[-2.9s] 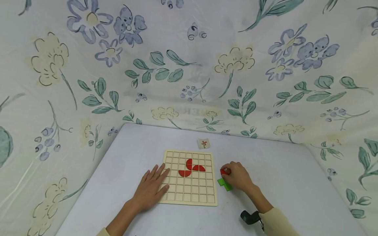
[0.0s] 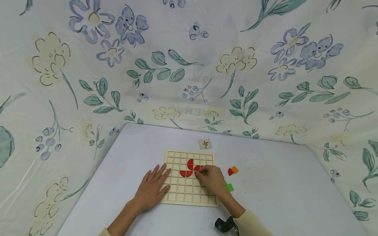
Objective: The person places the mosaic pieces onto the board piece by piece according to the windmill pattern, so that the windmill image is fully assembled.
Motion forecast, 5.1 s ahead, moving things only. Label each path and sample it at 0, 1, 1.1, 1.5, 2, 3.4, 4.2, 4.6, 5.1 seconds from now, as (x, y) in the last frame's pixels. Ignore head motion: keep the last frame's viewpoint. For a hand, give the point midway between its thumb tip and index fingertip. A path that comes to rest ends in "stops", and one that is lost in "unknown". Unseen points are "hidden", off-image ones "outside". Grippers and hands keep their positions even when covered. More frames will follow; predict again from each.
red quarter-circle tile: (230, 172) hidden hidden hidden (231, 172) (227, 175) (220, 173) (208, 176) (199, 180)
right hand: (194, 173) (205, 174) (207, 174) (218, 177) (227, 175) (222, 176) (214, 173) (204, 176) (195, 179)

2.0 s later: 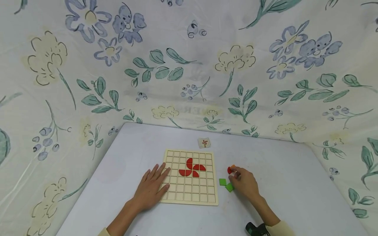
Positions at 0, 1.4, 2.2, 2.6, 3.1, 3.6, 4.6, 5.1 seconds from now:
red quarter-circle tile: (230, 170) (226, 174) (219, 172) (208, 175) (199, 179) (196, 180) (191, 179) (193, 180)
right hand: (227, 174) (222, 175) (213, 172) (203, 175) (194, 178) (193, 179) (187, 181) (189, 181)

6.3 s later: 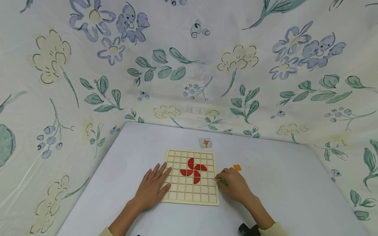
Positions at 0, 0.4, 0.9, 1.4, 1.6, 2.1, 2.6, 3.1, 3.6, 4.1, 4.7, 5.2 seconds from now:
green square tile: (224, 182) (223, 183) (223, 183) (220, 179) (214, 178) (196, 181) (188, 180) stops
right hand: (213, 182) (220, 186) (218, 185) (215, 181) (209, 181) (191, 182) (183, 182) (183, 182) (183, 182) (194, 180) (221, 172) (230, 170)

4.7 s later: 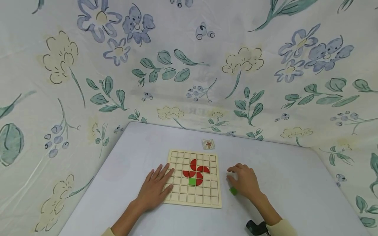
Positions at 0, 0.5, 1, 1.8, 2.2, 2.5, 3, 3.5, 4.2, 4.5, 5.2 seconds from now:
orange square tile: (240, 170) (240, 171) (238, 169) (205, 176) (192, 188) stops
right hand: (224, 175) (233, 172) (235, 172) (201, 179) (188, 189) (187, 194) (187, 193) (191, 193) (207, 192) (216, 191) (226, 191)

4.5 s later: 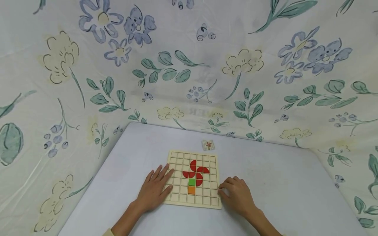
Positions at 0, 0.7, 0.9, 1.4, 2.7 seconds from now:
green square tile: hidden (234, 191) (229, 188) (208, 190) (192, 198)
right hand: (215, 192) (226, 192) (222, 191) (201, 192) (192, 189)

